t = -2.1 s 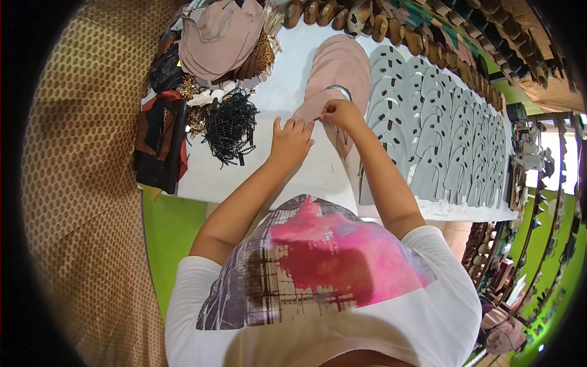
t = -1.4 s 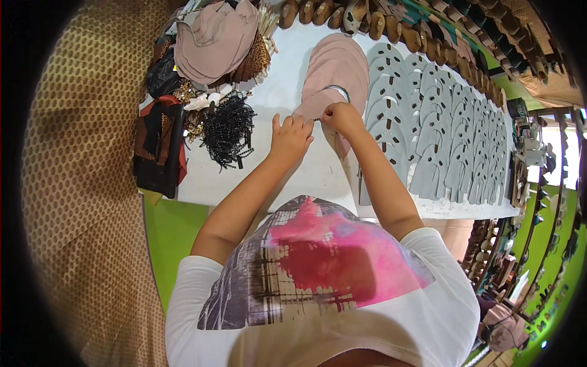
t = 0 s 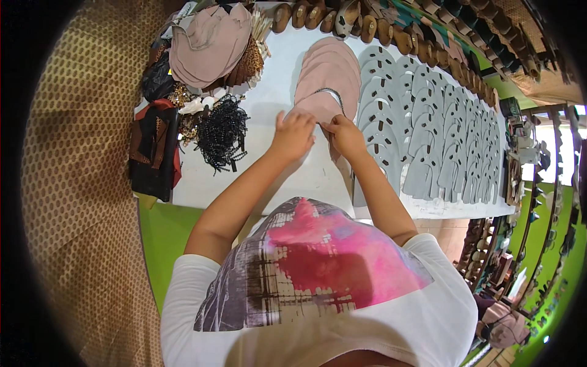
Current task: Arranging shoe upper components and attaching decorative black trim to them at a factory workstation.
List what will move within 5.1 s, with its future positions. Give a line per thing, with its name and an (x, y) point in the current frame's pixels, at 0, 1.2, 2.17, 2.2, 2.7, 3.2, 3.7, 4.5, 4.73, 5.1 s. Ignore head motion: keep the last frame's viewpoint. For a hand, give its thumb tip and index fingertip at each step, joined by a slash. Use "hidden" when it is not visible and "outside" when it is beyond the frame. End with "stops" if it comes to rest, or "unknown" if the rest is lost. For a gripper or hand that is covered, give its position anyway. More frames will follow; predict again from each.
left hand: (310, 135)/(309, 116) (320, 141)/(324, 128) (320, 140)/(328, 127) (319, 140)/(328, 128) (319, 142)/(328, 129) (319, 144)/(329, 130) (318, 148)/(332, 136) (307, 138)/(313, 119) (284, 134)/(279, 118) (283, 129)/(279, 124)
right hand: (328, 129)/(326, 126) (338, 141)/(335, 136) (332, 149)/(330, 144) (332, 150)/(330, 145) (331, 153)/(330, 149) (331, 157)/(329, 150) (335, 161)/(334, 158) (338, 170)/(339, 160) (333, 164)/(339, 147) (339, 135)/(346, 128)

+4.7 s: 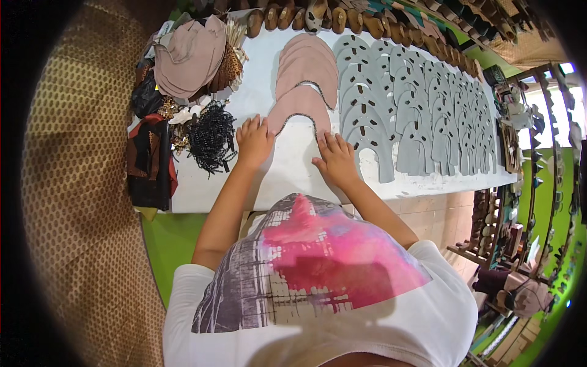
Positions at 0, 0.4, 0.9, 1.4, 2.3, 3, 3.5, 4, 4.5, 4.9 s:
pink U-shaped shoe upper: (302, 100) (298, 100) (305, 68) (305, 74) stops
black beaded trim strip: (299, 115) (296, 114) (305, 80) (304, 87) stops
black beaded trim strip: hidden hidden hidden hidden hidden (213, 104) (235, 106) (191, 104) (193, 94) (205, 101)
left hand: (270, 132)/(263, 117) (268, 127)/(264, 123) (273, 100)/(268, 97) (260, 123)/(255, 118) (212, 149)/(207, 137) (209, 115)/(206, 110) (194, 114)/(198, 114) (180, 93)/(188, 92) (168, 86)/(174, 81) (170, 92)/(175, 90)
right hand: (321, 153)/(324, 135) (323, 125)/(329, 118) (333, 88)/(331, 89) (322, 114)/(322, 112) (225, 119)/(223, 114) (219, 96)/(218, 95) (234, 95)/(234, 96) (193, 121)/(195, 111) (219, 100)/(216, 108) (237, 106)/(238, 115)

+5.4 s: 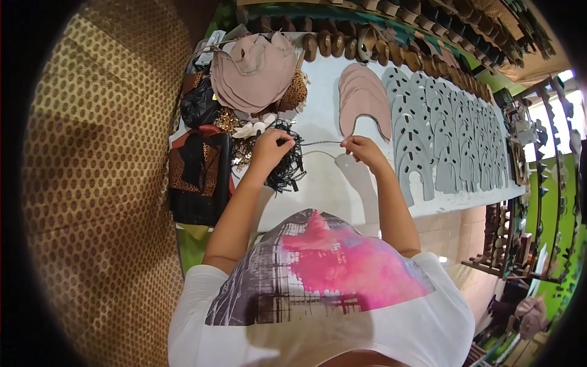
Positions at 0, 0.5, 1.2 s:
black beaded trim strip: (317, 142) (319, 123) (310, 134)
left hand: (292, 142)/(288, 139) (313, 147)/(311, 128) (245, 93)/(228, 86)
right hand: (342, 141)/(342, 147) (326, 140)/(330, 133) (307, 129)/(306, 124)

